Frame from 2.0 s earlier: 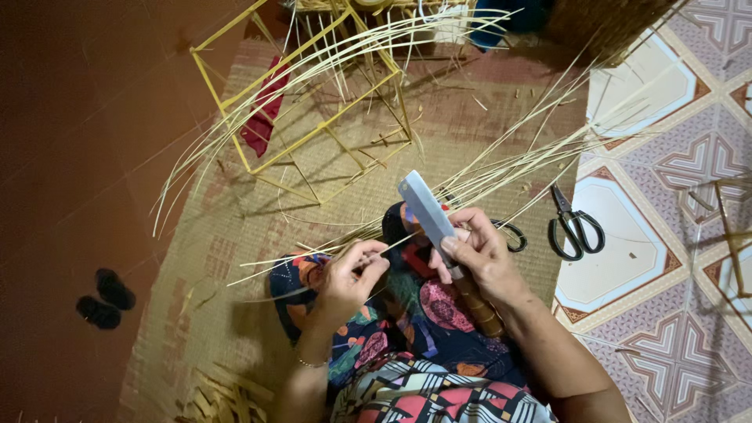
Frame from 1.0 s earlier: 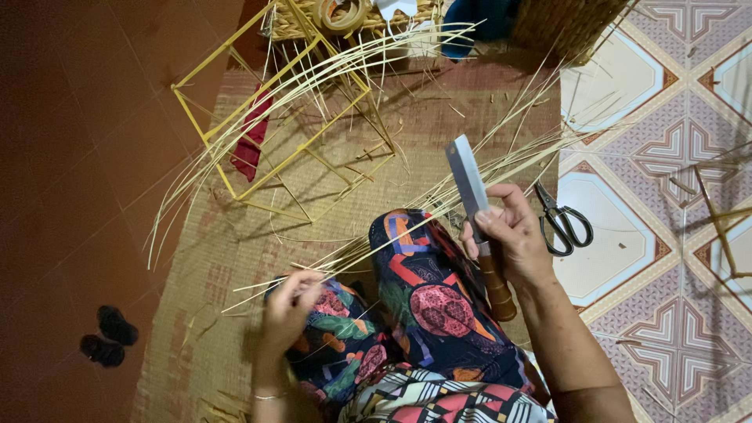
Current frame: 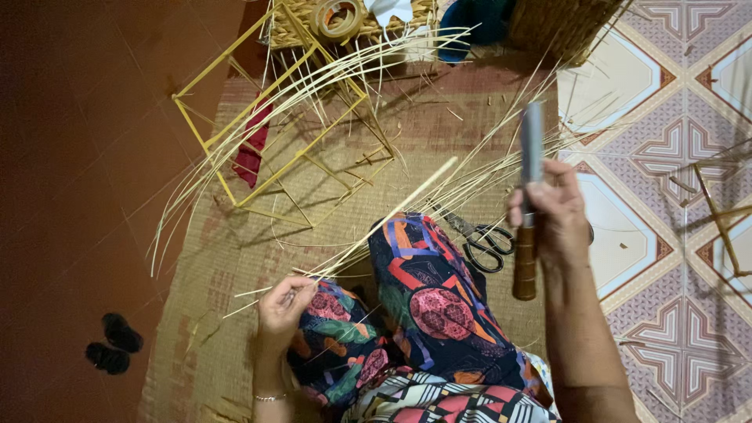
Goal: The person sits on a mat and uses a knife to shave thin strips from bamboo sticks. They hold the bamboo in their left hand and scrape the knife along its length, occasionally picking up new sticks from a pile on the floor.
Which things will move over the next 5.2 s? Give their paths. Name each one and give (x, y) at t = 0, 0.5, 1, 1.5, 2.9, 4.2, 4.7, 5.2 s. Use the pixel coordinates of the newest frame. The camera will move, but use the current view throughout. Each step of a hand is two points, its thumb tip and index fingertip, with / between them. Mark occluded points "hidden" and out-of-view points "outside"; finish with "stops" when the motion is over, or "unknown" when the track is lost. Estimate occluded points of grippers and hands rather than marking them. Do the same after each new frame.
wooden-handled knife: (529, 202) (466, 244) (453, 254) (448, 265) (445, 268) (453, 258) (452, 261) (461, 250)
thin bamboo strip: (364, 240) (394, 242) (401, 247) (402, 261) (404, 259) (400, 266) (401, 268) (394, 274)
left hand: (312, 288)/(316, 283) (342, 284)/(345, 279) (384, 259)/(381, 254) (389, 267)/(389, 266) (394, 266)/(395, 263) (389, 279)/(389, 268) (386, 283)/(390, 268) (382, 288)/(384, 278)
right hand: (528, 183)/(536, 166) (460, 231)/(446, 206) (448, 245)/(437, 219) (445, 255)/(434, 233) (441, 258)/(429, 243) (449, 246)/(445, 237) (450, 250)/(445, 238) (460, 239)/(458, 234)

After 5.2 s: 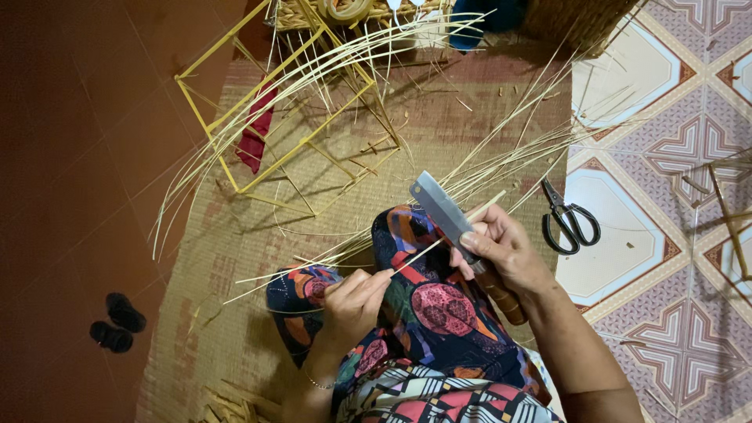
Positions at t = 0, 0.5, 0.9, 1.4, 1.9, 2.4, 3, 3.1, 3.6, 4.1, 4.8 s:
wooden-handled knife: (469, 247) (503, 223) (488, 245) (521, 220) (466, 249) (454, 260) (478, 244) (485, 236) (503, 224) (558, 197) (549, 213)
thin bamboo strip: (399, 268) (395, 269) (398, 248) (401, 249) (411, 246) (414, 253) (406, 259) (400, 261) (390, 268) (358, 264) (366, 253)
left hand: (387, 282)/(389, 272) (385, 278)/(386, 271) (388, 258)/(394, 252) (378, 264)/(381, 250) (381, 265)/(385, 264) (395, 269)/(394, 268) (370, 284)/(368, 284) (364, 287)/(362, 287) (349, 299)/(349, 298) (330, 291)/(333, 290) (338, 267)/(340, 263)
right hand: (468, 235)/(466, 230) (499, 208)/(501, 203) (480, 233)/(472, 211) (523, 211)/(520, 184) (464, 238)/(459, 226) (451, 248)/(450, 235) (476, 231)/(476, 218) (481, 226)/(483, 214) (500, 212)/(505, 199) (561, 179)/(560, 175) (555, 201)/(547, 183)

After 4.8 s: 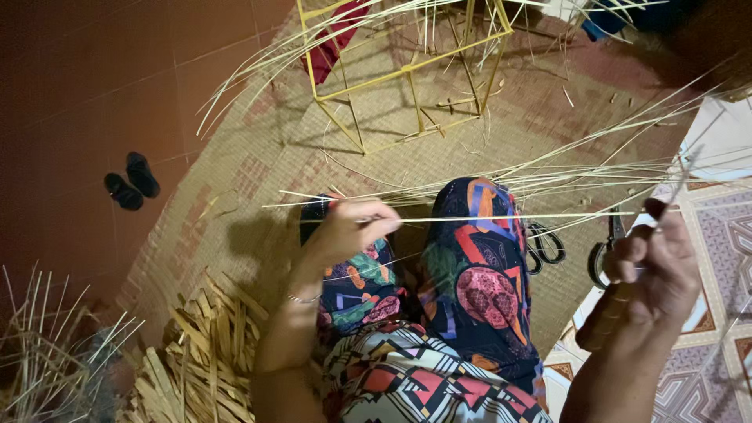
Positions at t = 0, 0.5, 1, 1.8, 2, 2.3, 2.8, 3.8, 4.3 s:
wooden-handled knife: (640, 249) (662, 252) (579, 269) (537, 269) (531, 268) (523, 293) (546, 284) (531, 255) (566, 250)
thin bamboo strip: (429, 220) (428, 220) (421, 209) (462, 52) (390, 75) (325, 133) (410, 164) (532, 209) (511, 214)
left hand: (396, 224)/(398, 220) (393, 221)/(395, 217) (418, 215)/(429, 204) (485, 182)/(488, 142) (503, 181)/(516, 158) (436, 127)/(449, 98) (482, 177)/(510, 152) (470, 217)/(474, 213) (456, 219)/(464, 219)
right hand: (656, 239)/(653, 218) (682, 246)/(678, 214) (586, 264)/(583, 217) (539, 250)/(514, 212) (530, 245)/(517, 204) (520, 280)/(532, 214) (551, 281)/(556, 203) (532, 237)/(527, 217) (571, 235)/(570, 219)

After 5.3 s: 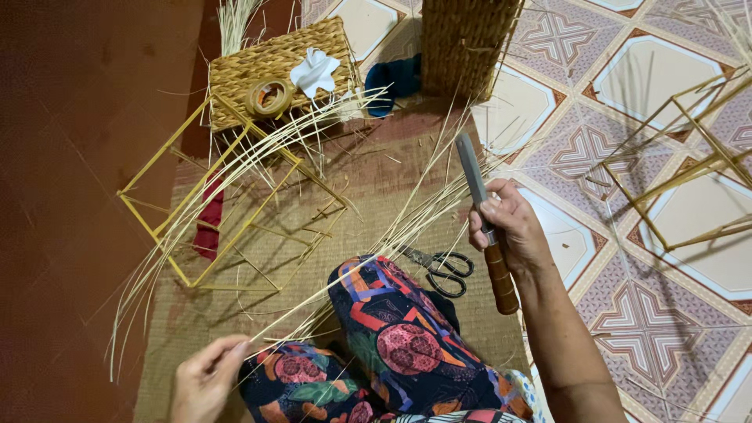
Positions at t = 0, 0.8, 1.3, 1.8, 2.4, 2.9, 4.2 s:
wooden-handled knife: (488, 223) (498, 215) (549, 193) (519, 230) (534, 231) (545, 245) (528, 248)
thin bamboo strip: (364, 262) (322, 292) (240, 254) (200, 177) hidden hidden hidden
left hand: (242, 350)/(249, 342) (180, 389)/(183, 382) (171, 330)/(174, 323) (171, 216)/(172, 214) (293, 268)/(293, 262) (380, 293)/(373, 289) (329, 286)/(327, 285)
right hand: (486, 204)/(483, 191) (493, 195)/(494, 185) (556, 170)/(555, 172) (516, 206)/(510, 196) (539, 212)/(530, 203) (546, 222)/(539, 216) (529, 230)/(520, 220)

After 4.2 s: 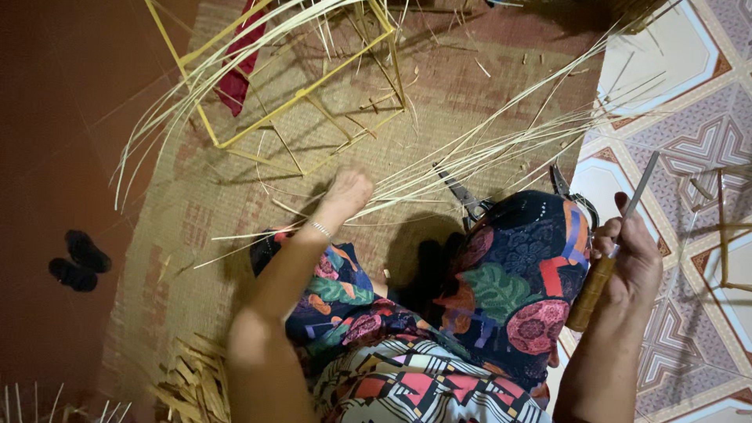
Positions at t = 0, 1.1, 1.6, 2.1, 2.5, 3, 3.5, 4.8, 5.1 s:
wooden-handled knife: (613, 241) (573, 254) (555, 224) (471, 221) (434, 236) (461, 225) (481, 216) (524, 210) (546, 205)
thin bamboo strip: hidden (453, 162) (459, 112) (480, 148) (482, 145) (469, 169) (437, 186) stops
left hand: (364, 185)/(362, 182) (392, 171)/(384, 154) (385, 140)/(383, 140) (348, 197)/(348, 195) (386, 214)/(384, 208) (379, 223)/(387, 219) (323, 240)/(328, 238) (321, 235)/(325, 235) (310, 239)/(314, 238)
right hand: (631, 224)/(621, 207) (592, 214)/(580, 192) (564, 200)/(553, 171) (470, 202)/(455, 161) (426, 221)/(419, 192) (455, 210)/(453, 188) (479, 200)/(480, 180) (525, 194)/(530, 170) (548, 190)/(555, 167)

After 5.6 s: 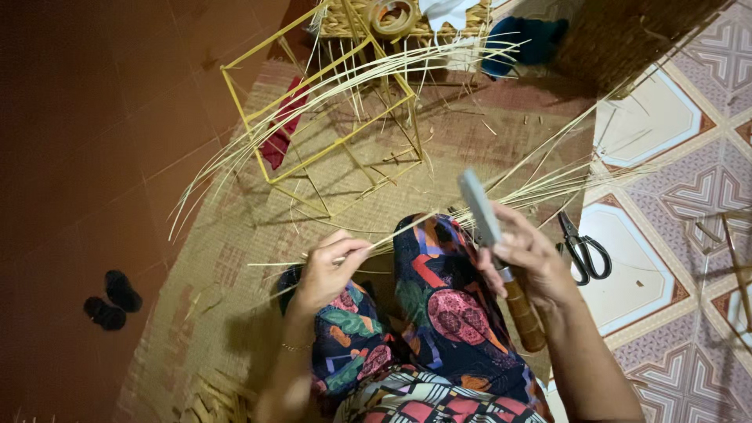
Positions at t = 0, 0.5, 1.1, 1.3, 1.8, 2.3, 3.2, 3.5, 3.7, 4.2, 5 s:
wooden-handled knife: (502, 261) (491, 257) (482, 282) (489, 277) (462, 287) (443, 292) (440, 277) (448, 272) (454, 266) (457, 262) (454, 268)
thin bamboo strip: (429, 215) (375, 229) (271, 256) (256, 188) (494, 179) (485, 202) (446, 239) (446, 240) (446, 240) (452, 237) (467, 230)
left hand: (365, 253)/(367, 246) (401, 274)/(400, 260) (249, 256)/(240, 232) (316, 200)/(318, 198) (410, 253)/(415, 248) (411, 275)/(418, 269) (365, 299)/(368, 299) (356, 300)/(359, 300) (354, 301)/(356, 302) (362, 292)/(368, 282) (398, 287)/(399, 291)
right hand: (498, 245)/(487, 205) (491, 242)/(481, 204) (479, 267)/(454, 235) (492, 267)/(466, 232) (460, 285)/(442, 234) (433, 282)/(419, 253) (433, 271)/(427, 260) (440, 265)/(433, 252) (446, 256)/(442, 246) (451, 251)/(446, 241) (449, 258)/(447, 252)

